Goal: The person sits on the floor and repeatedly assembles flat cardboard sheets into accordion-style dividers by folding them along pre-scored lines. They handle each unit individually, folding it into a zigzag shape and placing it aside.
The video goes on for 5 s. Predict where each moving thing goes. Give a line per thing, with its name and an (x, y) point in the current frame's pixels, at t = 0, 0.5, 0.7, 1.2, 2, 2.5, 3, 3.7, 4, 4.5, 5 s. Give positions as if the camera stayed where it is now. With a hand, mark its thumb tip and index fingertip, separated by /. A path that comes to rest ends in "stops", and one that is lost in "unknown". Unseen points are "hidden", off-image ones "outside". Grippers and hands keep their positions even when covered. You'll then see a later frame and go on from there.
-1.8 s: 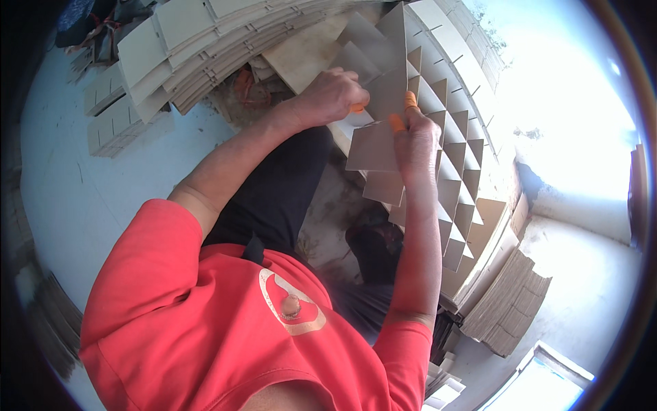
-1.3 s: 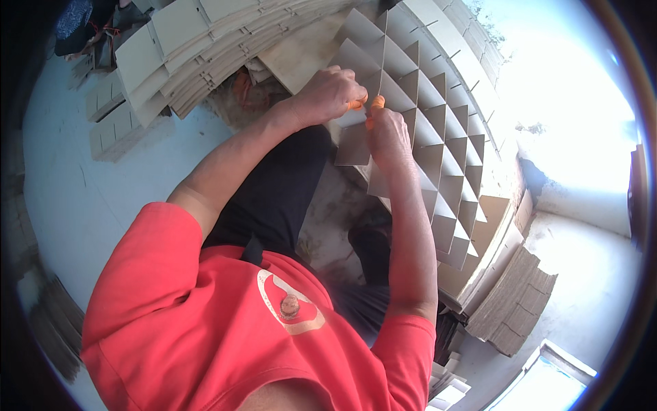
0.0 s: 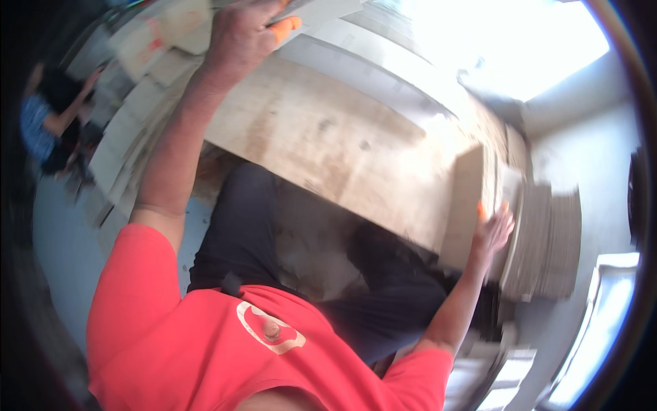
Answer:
assembled cardboard grid divider: (308, 12) (131, 106) (138, 102) (162, 66) stops
short slotted cardboard strip: (465, 206) (465, 197) (471, 199) (511, 154) (479, 146) (487, 146) (478, 142) (466, 134) stops
long slotted cardboard strip: hidden hidden hidden (365, 47) (367, 66) (355, 100) (347, 131) (365, 141) (366, 142) (363, 150) (358, 132)
long slotted cardboard strip: hidden hidden hidden hidden hidden hidden hidden (370, 58) (368, 59) (368, 85) (366, 114)
left hand: (290, 23)/(287, 3) (161, 86)/(163, 78) (166, 92)/(166, 87) (391, 90)/(389, 65) (415, 101)/(421, 99) (406, 125)/(414, 121) (411, 176)/(418, 164) (411, 92)/(405, 88) (413, 86)/(409, 81) (411, 121)/(415, 118) (408, 168)/(412, 164)
right hand: (484, 206)/(504, 202) (476, 215)/(486, 214) (483, 214)/(490, 219) (501, 176)/(505, 170) (467, 164)/(466, 164) (470, 162)/(468, 164) (459, 161)/(458, 162) (448, 155)/(445, 159) (448, 155)/(445, 159) (445, 159)/(444, 161) (462, 156)/(462, 159)

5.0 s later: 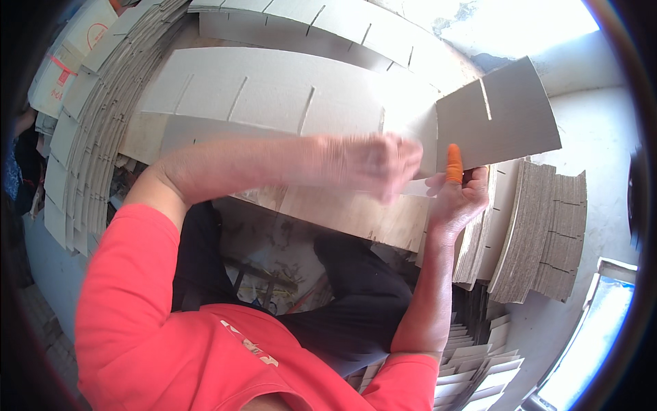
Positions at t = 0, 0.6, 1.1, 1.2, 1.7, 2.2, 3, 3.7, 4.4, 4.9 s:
short slotted cardboard strip: (467, 123) (463, 129) (463, 124) (464, 121) (461, 104) (447, 104) (394, 175) stops
long slotted cardboard strip: (272, 136) hidden hidden hidden hidden (264, 233) (281, 164) (281, 164) (287, 175) (272, 178)
long slotted cardboard strip: (303, 95) (320, 129) (310, 131) (309, 134) (275, 157) (194, 248) (277, 148) (224, 159) stops
long slotted cardboard strip: hidden (321, 14) (317, 7) (314, 10) (299, 12) (257, 65) (267, 93) (244, 108) stops
short slotted cardboard strip: hidden hidden hidden hidden hidden hidden (456, 185) (456, 185) (485, 175) (424, 147)
left hand: (371, 164)/(377, 159) (367, 49)/(369, 44) (380, 34)/(383, 33) (378, 30)/(380, 29) (378, 27)/(380, 23) (360, 72)/(372, 66) (328, 112)/(326, 88) (329, 130)/(332, 69) (287, 171)/(288, 158) (294, 184)/(294, 172)
right hand: (452, 149)/(452, 152) (456, 156)/(455, 157) (455, 154)/(452, 151) (452, 153)/(450, 150) (439, 147)/(437, 166) (440, 143)/(442, 161) (389, 124)/(394, 115) (454, 231)/(474, 224) (491, 214)/(488, 226) (442, 213)/(483, 177)

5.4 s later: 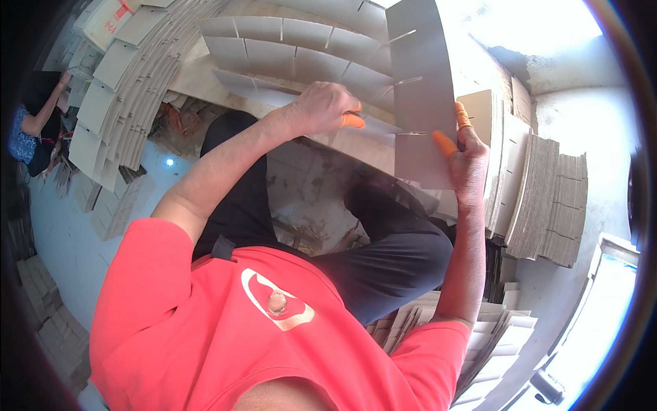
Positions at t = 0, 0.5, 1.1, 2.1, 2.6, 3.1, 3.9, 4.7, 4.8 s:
long slotted cardboard strip: (323, 111) (316, 112) (316, 112) (304, 105) (312, 108) (311, 109) (318, 116) stops
long slotted cardboard strip: (323, 38) (305, 35) (306, 30) (316, 34) stops
short slotted cardboard strip: (423, 98) (415, 96) (407, 97) (410, 101) (413, 101) (407, 102) (396, 110) stops
short slotted cardboard strip: (474, 118) (474, 118) (474, 118) (474, 118) (474, 118) (474, 118) (474, 118) (466, 99) (419, 88)
left hand: (355, 120)/(353, 110) (344, 36)/(344, 35) (347, 32)/(342, 32) (361, 114)/(357, 111) (360, 117)/(354, 112) (359, 113)/(355, 114) (358, 122)/(362, 101) (324, 113)/(325, 102) (324, 110)/(324, 107)
right hand: (440, 136)/(458, 106) (438, 141)/(452, 111) (422, 125)/(424, 97) (423, 118)/(427, 90) (426, 127)/(430, 94) (424, 134)/(426, 97) (483, 155)/(498, 153) (487, 123)/(517, 102) (443, 114)/(474, 80)

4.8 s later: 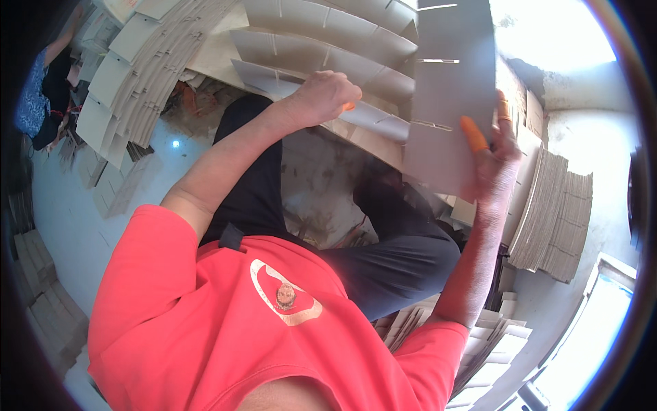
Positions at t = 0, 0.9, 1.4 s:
long slotted cardboard strip: (339, 105) (329, 94) (348, 103)
short slotted cardboard strip: (452, 92) (400, 81) (387, 98)
left hand: (348, 103)/(348, 99) (357, 97)/(353, 96) (377, 113)/(384, 80)
right hand: (467, 120)/(499, 91) (414, 91)/(421, 60) (478, 117)/(483, 109)

